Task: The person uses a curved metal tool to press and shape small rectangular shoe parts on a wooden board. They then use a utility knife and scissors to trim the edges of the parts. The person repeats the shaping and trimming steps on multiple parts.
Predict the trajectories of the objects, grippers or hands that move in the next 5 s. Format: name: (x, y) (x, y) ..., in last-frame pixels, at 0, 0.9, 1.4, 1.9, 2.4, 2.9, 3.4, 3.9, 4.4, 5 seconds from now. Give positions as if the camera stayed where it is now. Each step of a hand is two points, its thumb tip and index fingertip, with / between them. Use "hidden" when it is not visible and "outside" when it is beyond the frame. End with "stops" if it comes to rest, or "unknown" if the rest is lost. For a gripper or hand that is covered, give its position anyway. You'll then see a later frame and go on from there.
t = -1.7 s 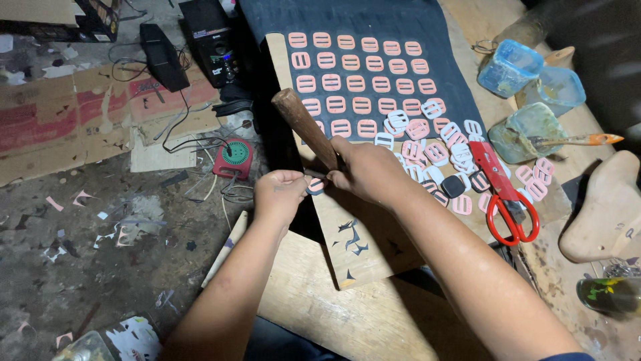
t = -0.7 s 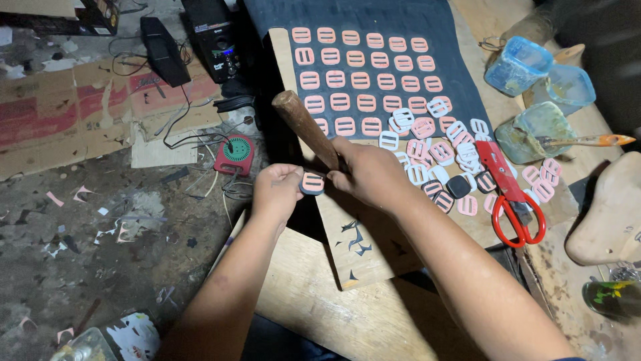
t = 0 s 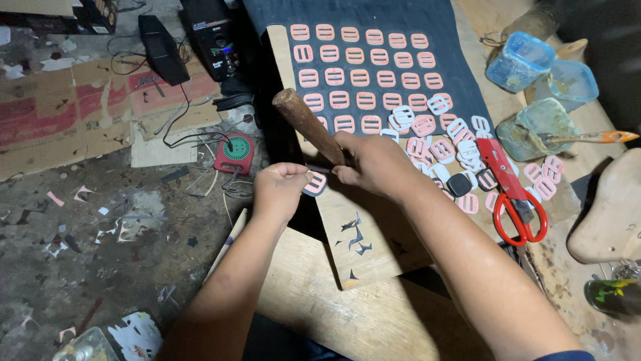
curved-head hammer with wooden handle: (316, 136) (322, 135) (316, 132) (320, 128) (321, 128) (322, 126) (317, 125) stops
left hand: (313, 168)/(312, 164) (313, 171)/(310, 168) (314, 172)/(312, 166) (312, 175)/(313, 170) (314, 173)/(310, 174) (315, 172)/(312, 172) (311, 174)/(307, 174) (309, 176)/(306, 175) (311, 175)/(307, 178) (314, 176)/(311, 175)

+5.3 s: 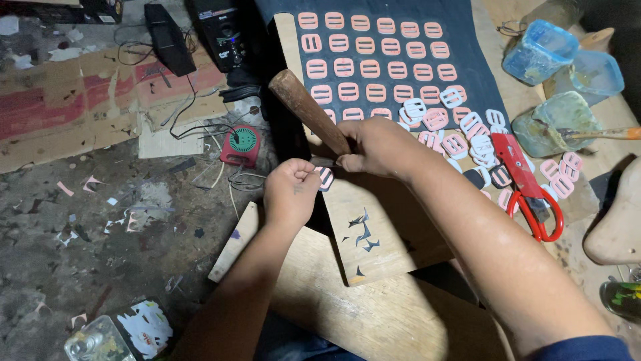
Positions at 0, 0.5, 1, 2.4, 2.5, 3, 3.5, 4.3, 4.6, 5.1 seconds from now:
curved-head hammer with wooden handle: (316, 119) (326, 119) (323, 116) (328, 127) (337, 125) (316, 117) (328, 118) (316, 118) (322, 127) (333, 125)

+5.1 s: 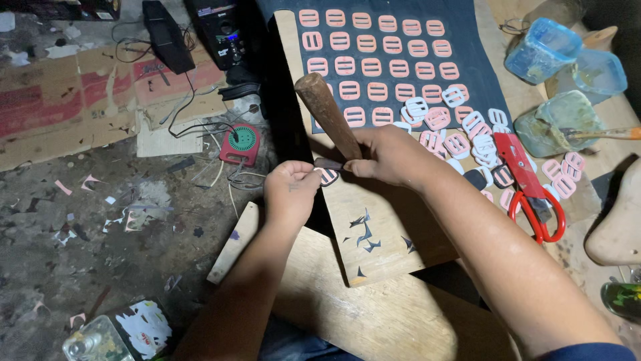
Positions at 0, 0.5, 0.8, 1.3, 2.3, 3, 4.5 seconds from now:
curved-head hammer with wooden handle: (334, 123) (336, 119) (332, 121) (325, 116) (342, 131) (318, 118) (325, 128)

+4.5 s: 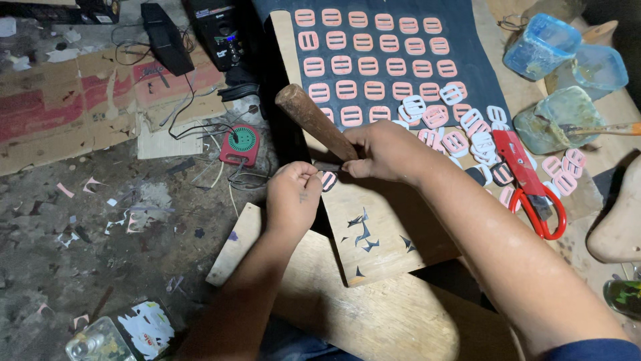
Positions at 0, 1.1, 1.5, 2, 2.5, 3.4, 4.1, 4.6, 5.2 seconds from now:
curved-head hammer with wooden handle: (322, 128) (472, 354) outside (451, 354) (442, 337) (469, 330) (428, 323) (459, 308) (455, 319)
pink buckle with black wrapped edge: (327, 180) (405, 298) (406, 293) (405, 296) (402, 296) (405, 301) (396, 300) (404, 296) (402, 302)
left hand: (318, 176)/(315, 174) (401, 292)/(411, 284) (404, 309)/(405, 294) (402, 311)/(405, 298) (401, 311)/(399, 301) (393, 316)/(397, 310) (387, 325)/(395, 311) (411, 319)/(404, 308) (388, 328)/(404, 315)
right hand: (347, 174)/(344, 155) (473, 353)/(462, 300) outside/(504, 326) (460, 316)/(444, 305) (432, 326)/(426, 306) (455, 330)/(451, 310) (419, 326)/(418, 295) (445, 323)/(451, 298) (438, 332)/(439, 305)

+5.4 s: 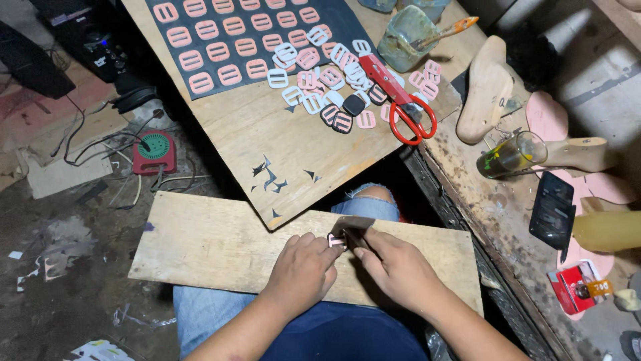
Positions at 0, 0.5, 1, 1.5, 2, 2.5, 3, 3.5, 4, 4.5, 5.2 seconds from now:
curved-head hammer with wooden handle: (365, 244) (380, 230) (365, 247) (381, 234) (388, 247) (363, 251) (376, 251) (374, 255) (368, 255) (369, 254) (356, 254)
pink buckle with black wrapped edge: (337, 241) (335, 241) (333, 241) (332, 242) (331, 242) (326, 244) (329, 243) (328, 240) (320, 244) (319, 243) (303, 230)
left hand: (332, 267)/(340, 251) (349, 253)/(345, 246) (334, 280)/(343, 257) (336, 253)/(346, 234) (329, 235)/(320, 235) (328, 254)/(315, 242) (329, 258)/(330, 228) (338, 255)/(320, 217) (327, 257)/(317, 214) (325, 259)/(311, 235) (307, 234)/(297, 234)
right hand: (358, 250)/(354, 233) (375, 244)/(372, 225) (359, 254)/(359, 239) (374, 244)/(370, 226) (378, 250)/(374, 233) (360, 260)/(357, 246) (372, 256)/(365, 240) (366, 263)/(363, 248) (361, 253)/(354, 241) (360, 258)/(356, 241) (357, 269)/(358, 237)

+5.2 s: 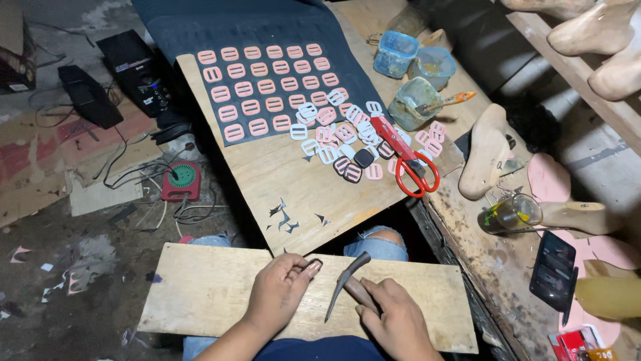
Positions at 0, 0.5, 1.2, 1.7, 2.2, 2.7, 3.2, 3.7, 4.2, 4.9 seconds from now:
curved-head hammer with wooden handle: (361, 295) (352, 292) (354, 288) (351, 306) (364, 232) (382, 191) (379, 193) (387, 205) stops
pink buckle with black wrapped edge: (311, 267) (310, 212) (214, 229) (109, 280) (145, 211) (184, 172) (265, 181) (305, 192) stops
long wooden board: (309, 298) (309, 298) (309, 298) (290, 316) (314, 256) (338, 214) stops
red utility knife: (394, 139) (394, 139) (394, 139) (394, 139) (394, 139) (394, 139) (394, 139) (391, 140) (396, 149) (389, 169)
left hand: (314, 271)/(306, 270) (305, 220)/(305, 212) (214, 231)/(207, 227) (105, 271)/(94, 281) (140, 205)/(129, 209) (182, 162)/(171, 166) (262, 182)/(256, 173) (306, 205)/(298, 193) (304, 208)/(303, 193) (317, 268)/(305, 192)
right hand: (360, 310)/(363, 279) (349, 316)/(351, 279) (349, 305)/(359, 262) (352, 324)/(354, 289) (354, 243)/(370, 221) (371, 203)/(384, 186) (369, 207)/(383, 193) (397, 160)/(408, 147) (385, 167)/(384, 171) (501, 211)/(566, 206)

